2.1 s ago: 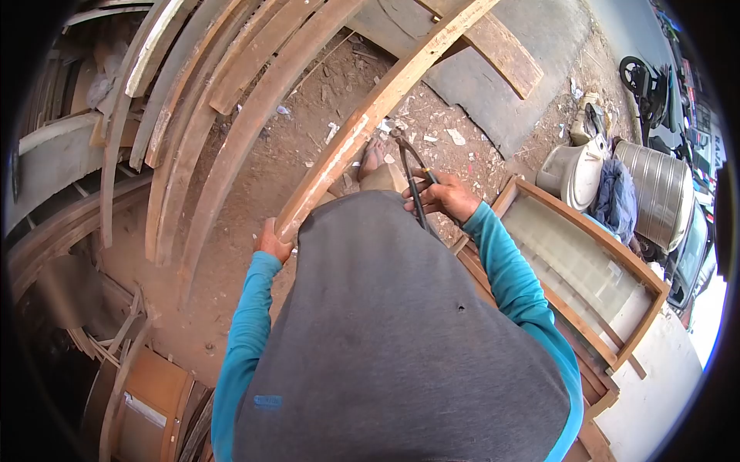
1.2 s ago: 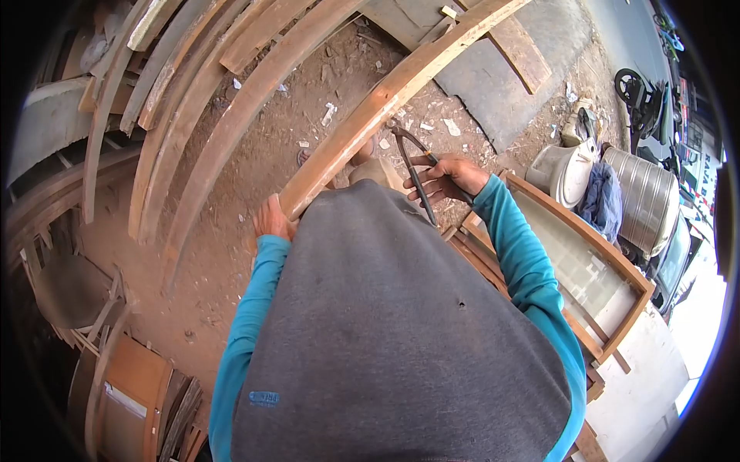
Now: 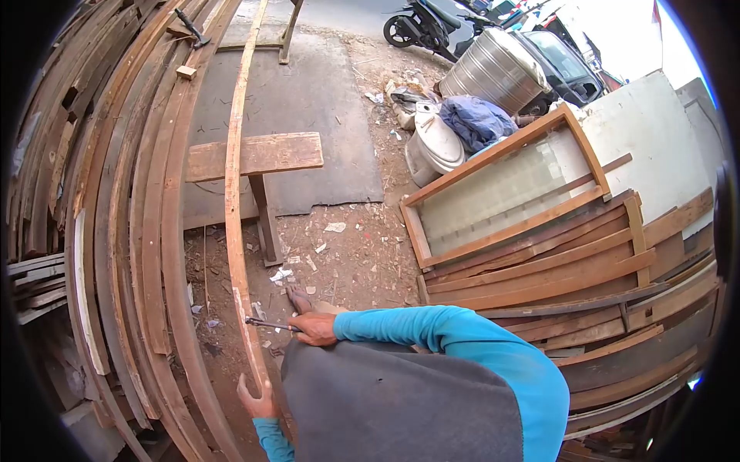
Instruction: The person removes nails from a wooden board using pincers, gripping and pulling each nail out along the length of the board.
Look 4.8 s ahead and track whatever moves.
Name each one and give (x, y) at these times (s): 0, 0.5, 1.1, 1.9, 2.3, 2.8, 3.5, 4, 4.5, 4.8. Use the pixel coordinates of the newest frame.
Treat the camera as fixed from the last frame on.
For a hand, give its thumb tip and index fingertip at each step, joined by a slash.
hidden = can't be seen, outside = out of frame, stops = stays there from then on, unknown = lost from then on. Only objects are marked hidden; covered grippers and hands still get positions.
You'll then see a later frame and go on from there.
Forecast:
long light wooden board: (232, 202) (240, 244) (240, 244) (252, 246) (254, 245) (257, 244) (252, 219) (230, 164) stops
black metal pincers: (277, 326) (275, 334) (270, 329) (269, 314) (268, 312) (269, 311) (258, 322) (256, 323) (258, 319) (270, 300)
left hand: (266, 384)/(239, 376) (240, 337)/(245, 334) (216, 352)/(226, 350) (268, 354)/(243, 348) (267, 354)/(241, 349) (267, 354)/(242, 349) (264, 354)/(239, 343) (232, 345)/(223, 339) (223, 318)/(230, 315) (212, 305)/(215, 304)
right hand: (298, 337)/(291, 327) (304, 333)/(284, 323) (282, 335)/(282, 327) (272, 313)/(273, 312) (270, 309)/(272, 306) (273, 307)/(272, 307) (263, 339)/(274, 344) (269, 333)/(272, 327) (285, 323)/(279, 315) (293, 304)/(291, 301)

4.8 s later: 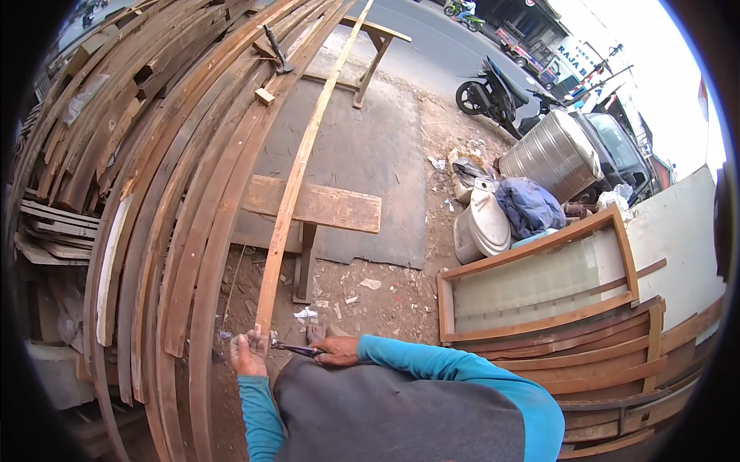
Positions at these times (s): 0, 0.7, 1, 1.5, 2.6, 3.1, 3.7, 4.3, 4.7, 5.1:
long light wooden board: (289, 199) (289, 199) (289, 199) (282, 259) (292, 206) (283, 258) (280, 268) (286, 211) stops
black metal pincers: (298, 349) (318, 329) (319, 336) (306, 331) (299, 337) (298, 341) (302, 341) (293, 345) (288, 349) (277, 356)
left hand: (240, 336)/(242, 335) (229, 354)/(229, 349) (240, 350)/(248, 354) (274, 369)/(250, 362) (279, 368)/(254, 369) (277, 367)/(253, 366) (279, 368)/(254, 368) (274, 366)/(256, 368) (257, 358)/(248, 358) (240, 336)/(246, 337)
right hand: (320, 359)/(317, 355) (328, 349)/(324, 348) (326, 355)/(324, 357) (323, 343)/(315, 335) (313, 342)/(313, 349) (313, 350)/(307, 344) (313, 341)/(312, 343) (298, 369)/(301, 372) (303, 369)/(304, 358) (302, 374)/(302, 361)

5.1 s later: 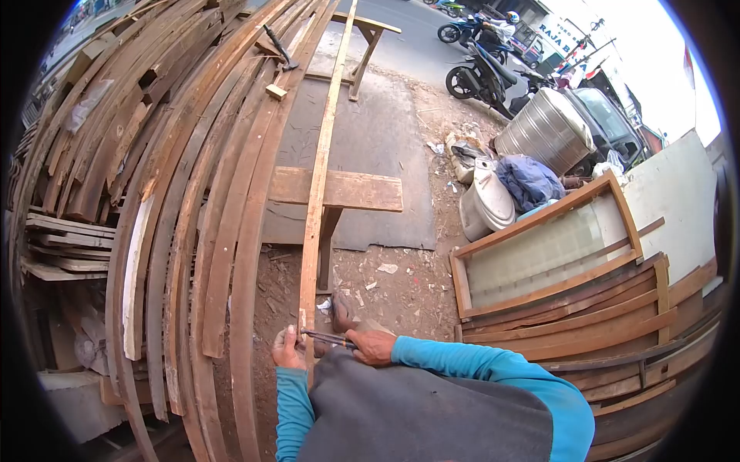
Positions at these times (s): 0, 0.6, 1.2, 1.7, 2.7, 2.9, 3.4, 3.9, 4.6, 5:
long light wooden board: (316, 196) (316, 196) (316, 232) (321, 202) (317, 186) (317, 186) (317, 186) (314, 226) (320, 233) (320, 235)
black metal pincers: (328, 337) (337, 318) (336, 308) (336, 310) (327, 329) (329, 321) (350, 295) (361, 283) (354, 293) (351, 291)
left hand: (288, 324)/(293, 325) (277, 323)/(279, 322) (320, 344)/(294, 341) (325, 344)/(299, 345) (290, 317)/(296, 320) (292, 309)/(295, 315) (282, 292)/(285, 291) (317, 322)/(293, 324) (326, 325)/(297, 327) (326, 326)/(296, 327)
right hand: (356, 351)/(353, 339) (354, 330)/(345, 327) (346, 306)/(345, 311) (344, 320)/(347, 329) (356, 344)/(353, 336) (357, 337)/(354, 328) (373, 310)/(360, 300) (375, 288)/(368, 292) (363, 288)/(356, 297) (362, 284)/(354, 295)

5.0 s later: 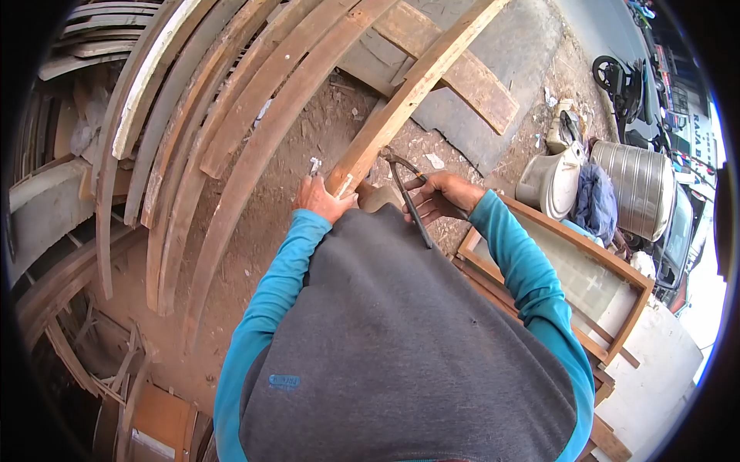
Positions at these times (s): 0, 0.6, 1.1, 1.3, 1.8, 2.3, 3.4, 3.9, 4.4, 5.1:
long light wooden board: (407, 98) (394, 104) (441, 55) (441, 55) (441, 55) (418, 77) (453, 48) (453, 48) (453, 48) (419, 82)
black metal pincers: (408, 187) (387, 198) (388, 201) (390, 200) (405, 179) (398, 180) (360, 182) (375, 187) (416, 182) (415, 169)
left hand: (352, 199)/(320, 180) (347, 194)/(318, 179) (359, 154)/(363, 164) (352, 148)/(354, 162) (305, 161)/(314, 172) (346, 201)/(319, 187) (325, 173)/(318, 171) (340, 153)/(345, 157) (325, 148)/(328, 145) (354, 195)/(323, 177)
right hand: (425, 191)/(407, 192) (385, 218)/(380, 219) (405, 236)/(401, 216) (408, 231)/(403, 213) (415, 196)/(401, 186) (412, 191)/(399, 188) (366, 213)/(372, 203) (393, 219)/(395, 199) (426, 202)/(419, 195) (427, 174)/(411, 172)

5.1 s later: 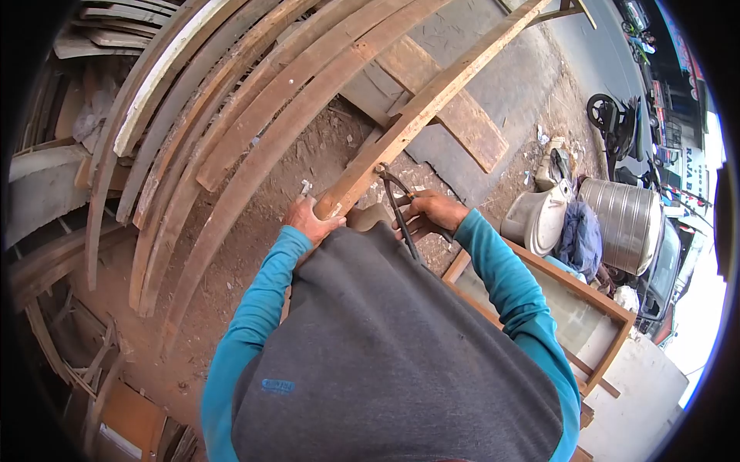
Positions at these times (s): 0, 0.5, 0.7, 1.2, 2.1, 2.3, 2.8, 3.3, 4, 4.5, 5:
long light wooden board: (414, 118) (408, 127) (429, 100) (447, 89) (447, 89) (447, 89) (414, 114) (421, 110) (398, 127) (398, 127) (499, 49)
black metal pincers: (401, 203) (399, 203) (381, 205) (372, 210) (381, 216) (404, 206) (409, 191) (421, 184) (373, 208) (412, 204) (503, 200)
left hand: (342, 222)/(313, 202) (343, 218)/(314, 209) (341, 218)/(318, 202) (332, 178)/(335, 186) (331, 172)/(330, 172) (300, 179)/(299, 175) (339, 224)/(317, 209) (342, 227)/(310, 209) (335, 192)/(320, 187) (398, 158)/(394, 164) (516, 79)/(503, 46)
right hand: (412, 210)/(398, 206) (397, 214)/(390, 222) (372, 219)/(369, 222) (376, 240)/(379, 230) (394, 241)/(386, 222) (408, 224)/(398, 222) (417, 199)/(406, 193) (426, 192)/(409, 191) (374, 233)/(379, 224) (417, 229)/(416, 209) (503, 210)/(496, 203)

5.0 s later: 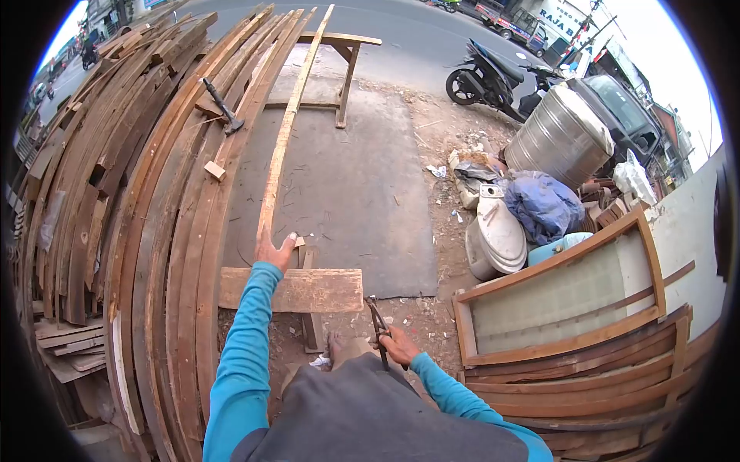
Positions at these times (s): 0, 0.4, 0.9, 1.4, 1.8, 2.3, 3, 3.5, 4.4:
long light wooden board: (266, 222) (260, 275) (267, 320) (270, 328) (271, 328) (272, 335) (266, 308) (270, 321) (272, 321)
black metal pincers: (379, 327) (379, 328) (303, 367) (296, 374) (291, 371) (293, 369) (292, 353) (307, 358) (285, 376)
left hand: (290, 237)/(262, 221) (236, 330)/(223, 323) (277, 408)/(261, 399) stops
right hand: (383, 338)/(378, 333) (382, 341)/(374, 330) (313, 375)/(309, 368) (304, 378)/(299, 370) (299, 370)/(295, 371) (299, 369)/(299, 371) (290, 367)/(291, 360) (316, 364)/(309, 355) (291, 390)/(293, 391)

